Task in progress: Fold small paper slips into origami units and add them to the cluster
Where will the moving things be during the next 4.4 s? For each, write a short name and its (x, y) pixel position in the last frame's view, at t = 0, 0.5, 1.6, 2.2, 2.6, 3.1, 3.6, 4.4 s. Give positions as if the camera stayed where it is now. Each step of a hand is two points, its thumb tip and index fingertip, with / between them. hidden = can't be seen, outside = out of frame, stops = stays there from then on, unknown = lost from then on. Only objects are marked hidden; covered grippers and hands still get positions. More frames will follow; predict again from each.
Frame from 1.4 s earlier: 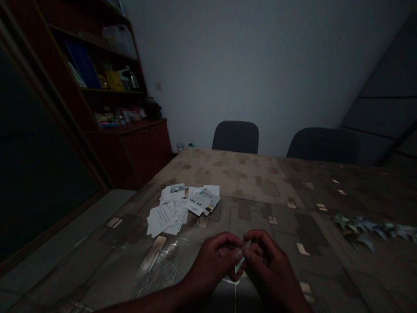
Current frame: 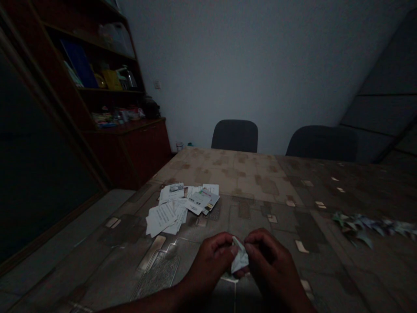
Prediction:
left hand: (242, 245)/(242, 253) (243, 245)/(242, 250) (242, 248)/(236, 249) (238, 249)/(234, 253) (242, 250)/(235, 251) (239, 255)/(234, 253) (237, 261)/(237, 259) (235, 248)/(232, 249)
right hand: (245, 243)/(246, 251) (242, 247)/(243, 250) (244, 250)/(241, 254) (241, 254)/(240, 258) (243, 252)/(243, 259) (244, 253)/(243, 257) (244, 255)/(243, 260) (246, 247)/(248, 255)

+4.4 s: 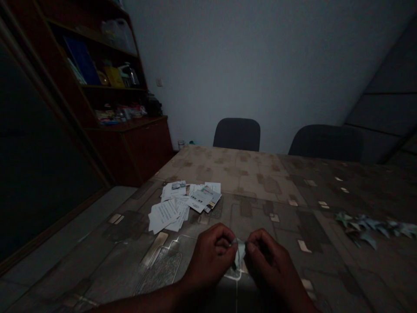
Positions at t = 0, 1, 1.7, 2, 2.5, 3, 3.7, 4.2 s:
left hand: (237, 246)/(234, 246) (235, 249)/(238, 253) (240, 250)/(241, 246) (241, 254)/(241, 246) (239, 248)/(240, 245) (242, 241)/(238, 244) (242, 239)/(238, 243) (244, 246)/(237, 248)

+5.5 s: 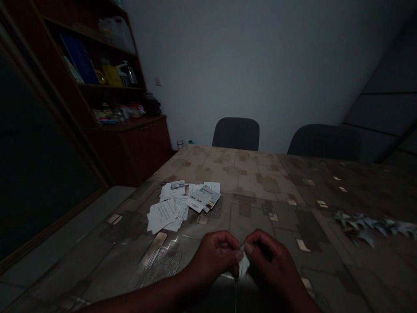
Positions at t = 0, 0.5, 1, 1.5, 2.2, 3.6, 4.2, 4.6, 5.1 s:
small folded white paper slip: (244, 262) (245, 262) (244, 263) (243, 266) (244, 262) (240, 262) (242, 249) (242, 253) (238, 244)
left hand: (248, 253)/(237, 253) (246, 250)/(240, 254) (248, 252)/(238, 257) (249, 254)/(237, 259) (247, 256)/(238, 249) (245, 255)/(236, 239) (250, 252)/(240, 256) (246, 255)/(237, 260) (235, 243)/(233, 245)

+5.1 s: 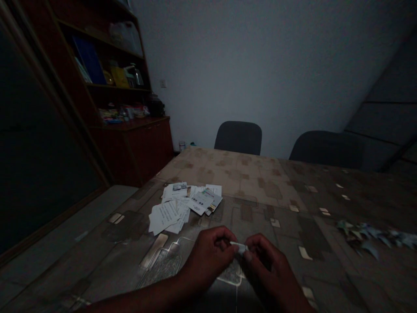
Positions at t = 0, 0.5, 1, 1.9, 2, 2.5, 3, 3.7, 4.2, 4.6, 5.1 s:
small folded white paper slip: (240, 249) (242, 250) (243, 252) (240, 254) (242, 255) (247, 266) stops
left hand: (237, 248)/(234, 250) (243, 249)/(233, 249) (244, 245)/(237, 247) (241, 243)/(233, 251) (240, 242)/(231, 252) (239, 266)/(242, 270) (241, 273)/(245, 276) (239, 281)/(249, 275) (245, 280)/(248, 274) stops
right hand: (242, 250)/(245, 257) (245, 250)/(251, 263) (246, 248)/(253, 262) (245, 248)/(251, 264) (244, 248)/(251, 264) (251, 258)/(252, 265) (254, 260)/(253, 267) (263, 289)/(251, 272) (274, 290)/(255, 274) (272, 288)/(261, 278) (267, 285)/(256, 270)

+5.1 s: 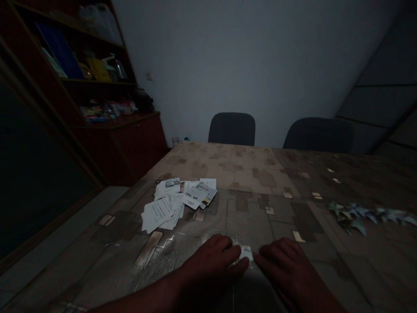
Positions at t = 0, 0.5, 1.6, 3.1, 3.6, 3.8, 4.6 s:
left hand: (239, 270)/(247, 262) (238, 264)/(247, 253) (234, 263)/(237, 260) unknown
right hand: (263, 270)/(251, 257) (262, 263)/(255, 262) (257, 264)/(248, 257) (263, 271)/(251, 266) (253, 260)/(243, 255) (255, 262)/(248, 261) (265, 264)/(253, 257)

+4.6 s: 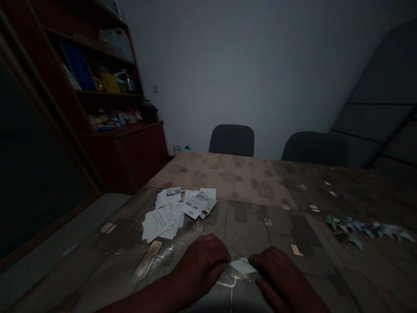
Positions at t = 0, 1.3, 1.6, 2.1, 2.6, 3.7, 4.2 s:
small folded white paper slip: (242, 266) (242, 255) (240, 259) (244, 262) (246, 259) (244, 260) (241, 255)
left hand: (227, 267)/(233, 267) (242, 251)/(234, 252) (236, 256)/(235, 250) (243, 273)/(240, 251) (238, 270)/(243, 260) (246, 265)/(244, 255) (237, 260)/(237, 253)
right hand: (263, 277)/(252, 270) (245, 253)/(250, 264) (246, 254)/(250, 267) (246, 256)/(242, 251) (250, 250)/(247, 244) (249, 246)/(246, 243) (249, 252)/(246, 242)

